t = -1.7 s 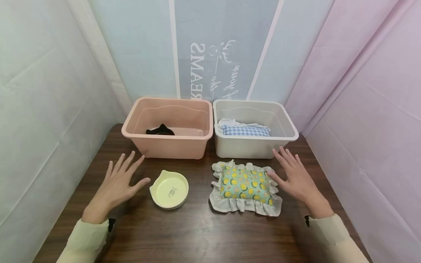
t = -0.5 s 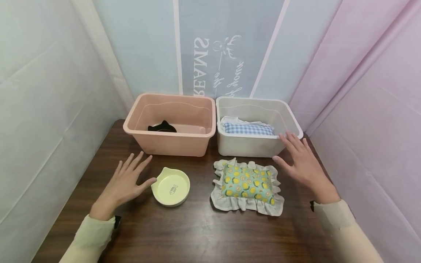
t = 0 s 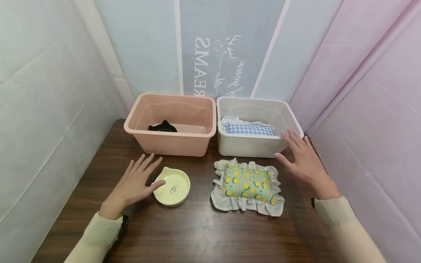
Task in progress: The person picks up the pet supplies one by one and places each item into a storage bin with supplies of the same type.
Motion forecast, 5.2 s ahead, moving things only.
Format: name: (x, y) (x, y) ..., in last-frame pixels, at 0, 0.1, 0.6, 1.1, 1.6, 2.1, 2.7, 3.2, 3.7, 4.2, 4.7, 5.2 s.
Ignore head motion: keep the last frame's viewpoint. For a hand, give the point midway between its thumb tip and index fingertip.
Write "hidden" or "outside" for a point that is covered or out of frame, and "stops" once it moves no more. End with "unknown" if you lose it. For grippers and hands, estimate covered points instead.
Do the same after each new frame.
right hand: (284, 144) (284, 144) (284, 141) (284, 138) (284, 135) (286, 131) (288, 127) (289, 126) (290, 123) stops

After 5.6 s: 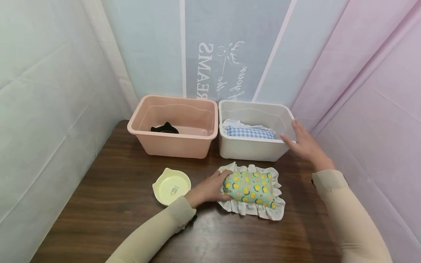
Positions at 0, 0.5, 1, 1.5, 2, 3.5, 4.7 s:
lemon-print pillow with white ruffles: (248, 188) (248, 189) (246, 186) (245, 182) (245, 178) (243, 166) (245, 146)
left hand: (236, 187) (236, 187) (234, 183) (232, 180) (231, 176) (226, 163) (226, 145)

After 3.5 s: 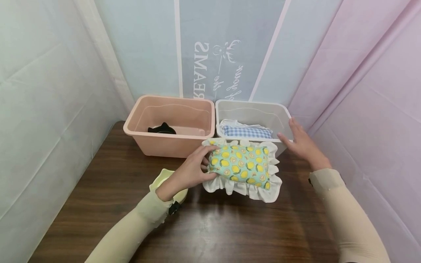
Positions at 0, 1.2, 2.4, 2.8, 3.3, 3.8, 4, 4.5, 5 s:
lemon-print pillow with white ruffles: (239, 165) (241, 146) (243, 128) (240, 123) (242, 120) (243, 117) (244, 117) (247, 117) (249, 119)
left hand: (222, 162) (223, 145) (226, 127) (225, 122) (228, 118) (231, 114) (233, 113) (236, 114) (240, 115)

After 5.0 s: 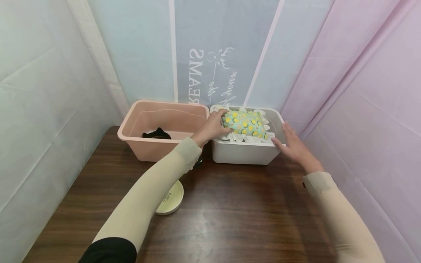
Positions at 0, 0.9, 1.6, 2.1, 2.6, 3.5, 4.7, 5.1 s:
lemon-print pillow with white ruffles: (243, 123) (248, 126) (246, 130) (245, 131) (246, 132) (241, 134) stops
left hand: (235, 120) (241, 121) (241, 126) (241, 128) (241, 130) (239, 129) (217, 129) (207, 128)

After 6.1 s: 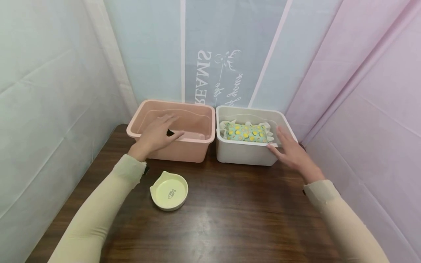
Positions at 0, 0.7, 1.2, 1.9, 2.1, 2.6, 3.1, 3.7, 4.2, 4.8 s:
left hand: (183, 124) (166, 126) (157, 127) (149, 124) stops
right hand: (277, 136) (262, 139) (255, 138) (248, 142) (246, 144) (243, 149) (236, 156) (225, 163) (214, 168) (199, 184)

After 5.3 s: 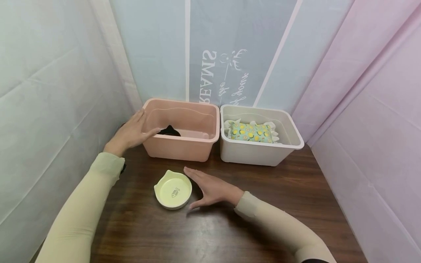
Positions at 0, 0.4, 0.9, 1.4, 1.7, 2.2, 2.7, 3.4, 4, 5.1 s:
pale yellow cat-ear pet bowl: (174, 190) (174, 190) (174, 190) (172, 190) (172, 190) (171, 190) (172, 190) (173, 190) (173, 184) (180, 166)
right hand: (189, 190) (185, 191) (181, 191) (179, 192) (178, 192) (177, 192) (177, 192) (178, 191) (180, 185) (187, 167)

